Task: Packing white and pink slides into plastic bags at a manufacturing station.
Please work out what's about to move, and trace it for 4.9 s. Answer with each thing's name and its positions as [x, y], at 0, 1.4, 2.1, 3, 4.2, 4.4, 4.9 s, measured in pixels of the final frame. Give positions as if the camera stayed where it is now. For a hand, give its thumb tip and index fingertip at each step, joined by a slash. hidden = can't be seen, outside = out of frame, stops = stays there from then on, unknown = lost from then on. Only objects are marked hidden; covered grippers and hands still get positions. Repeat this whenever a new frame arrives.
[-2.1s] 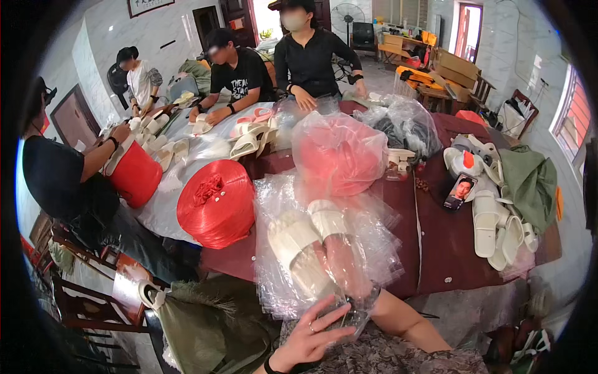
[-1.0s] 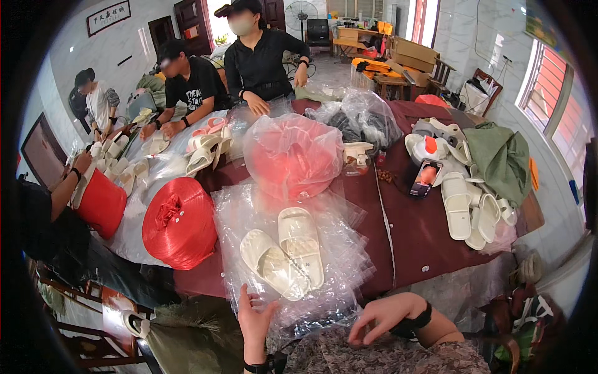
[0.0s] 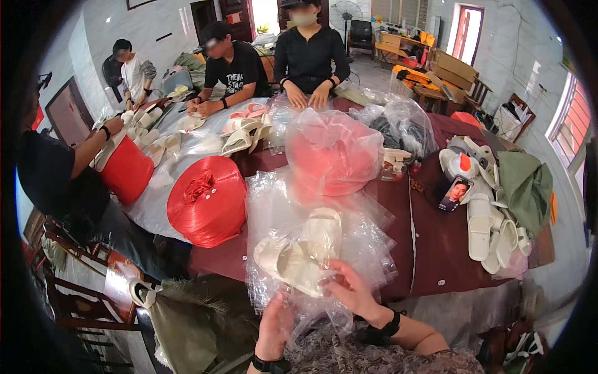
clear plastic bag: [304, 271] [237, 353] hidden hidden hidden hidden hidden
left hand: [278, 296]/[293, 286] [229, 348]/[216, 342] [225, 324]/[208, 317] [280, 326]/[274, 329] [281, 324]/[276, 324] stops
right hand: [327, 287]/[324, 262] [345, 279]/[342, 260] [343, 280]/[342, 261] [373, 316]/[370, 311] [373, 323]/[365, 316] [377, 324]/[366, 315] [375, 328]/[371, 322]

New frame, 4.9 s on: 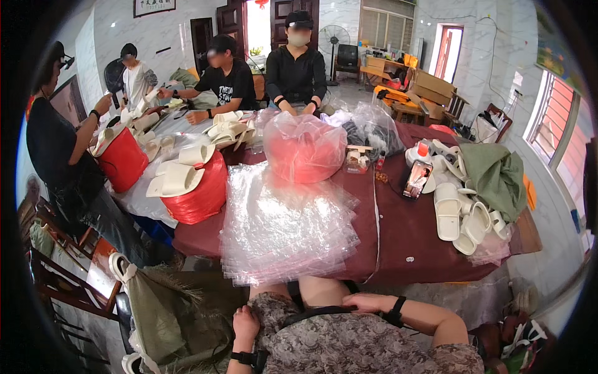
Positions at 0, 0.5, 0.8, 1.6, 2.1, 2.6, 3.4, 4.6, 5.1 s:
pair of white slides: [181, 170] [181, 170] [181, 170] [181, 170] [181, 170] [181, 170] [181, 170] [194, 174] [248, 176]
left hand: [253, 313]/[248, 311] [252, 313]/[248, 310] [251, 313]/[248, 311] [251, 312]/[249, 310] [251, 314]/[248, 312] [249, 314]/[246, 310] [166, 185]/[154, 179] [188, 163]/[187, 169] [218, 166]/[231, 165]
right hand: [349, 315]/[344, 309] [351, 313]/[346, 307] [338, 304]/[339, 297] [321, 287]/[324, 283] [334, 293]/[332, 280] [357, 325]/[335, 302] [441, 267]/[431, 277] [350, 287]/[347, 283] [330, 272]/[325, 270]

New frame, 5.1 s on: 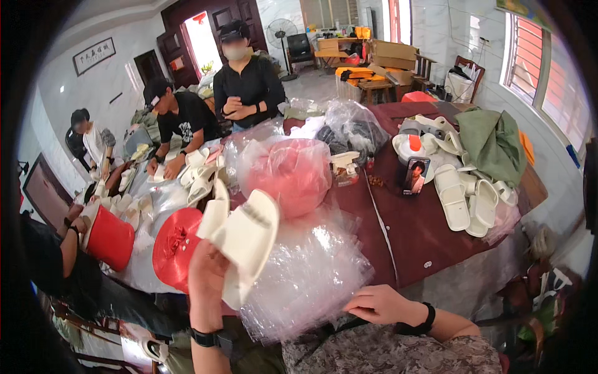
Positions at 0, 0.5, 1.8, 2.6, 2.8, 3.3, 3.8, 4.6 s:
pair of white slides: [238, 238] [288, 263] [289, 265] [289, 265] [289, 265] [289, 265] [289, 265] [299, 261]
left hand: [203, 242]/[216, 232] [290, 269]/[285, 260] outside/[317, 373] outside outside outside [288, 362]/[285, 355] [300, 313]/[275, 294]
right hand: [353, 310]/[348, 309] [388, 311]/[386, 308] [394, 341]/[398, 328] [403, 345]/[398, 342] [396, 347]/[394, 342] [400, 343]/[394, 342] [371, 337]/[366, 327] [294, 253]/[301, 250]

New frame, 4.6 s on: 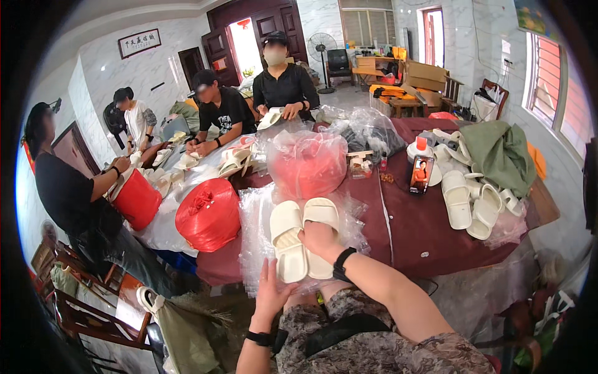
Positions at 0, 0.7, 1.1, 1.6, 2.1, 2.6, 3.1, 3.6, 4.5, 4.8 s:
pair of white slides: [305, 237] [321, 245] [322, 245] [321, 246] [321, 246] [322, 250] [321, 245] stops
left hand: [297, 286]/[277, 263] [301, 278]/[286, 254] [302, 276]/[287, 257] [303, 277]/[288, 257] [302, 278]/[287, 257] [307, 285]/[290, 265] [309, 289]/[291, 267] stops
right hand: [301, 231]/[308, 230] [319, 240]/[329, 241] [319, 244]/[330, 242] [318, 245]/[329, 243] [319, 245]/[329, 242] [322, 254]/[332, 251] [324, 257]/[332, 252] [327, 261]/[337, 258] stops

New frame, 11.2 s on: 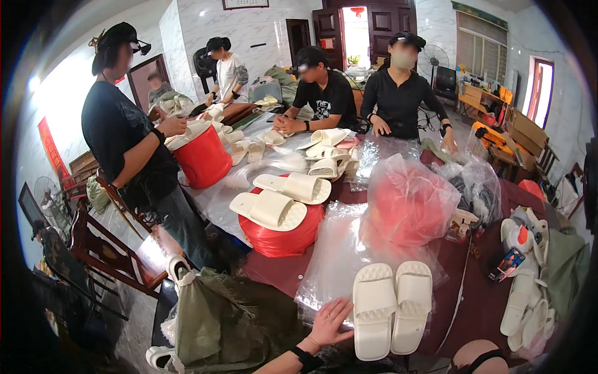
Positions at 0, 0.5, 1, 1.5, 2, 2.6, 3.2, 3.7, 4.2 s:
left hand: [355, 328]/[352, 304] [354, 330]/[352, 306] [353, 331]/[347, 306] [353, 330]/[349, 306] [353, 330]/[348, 307] [351, 337]/[350, 311] [345, 343]/[349, 310] [300, 369]/[280, 259] [304, 347]/[280, 267]

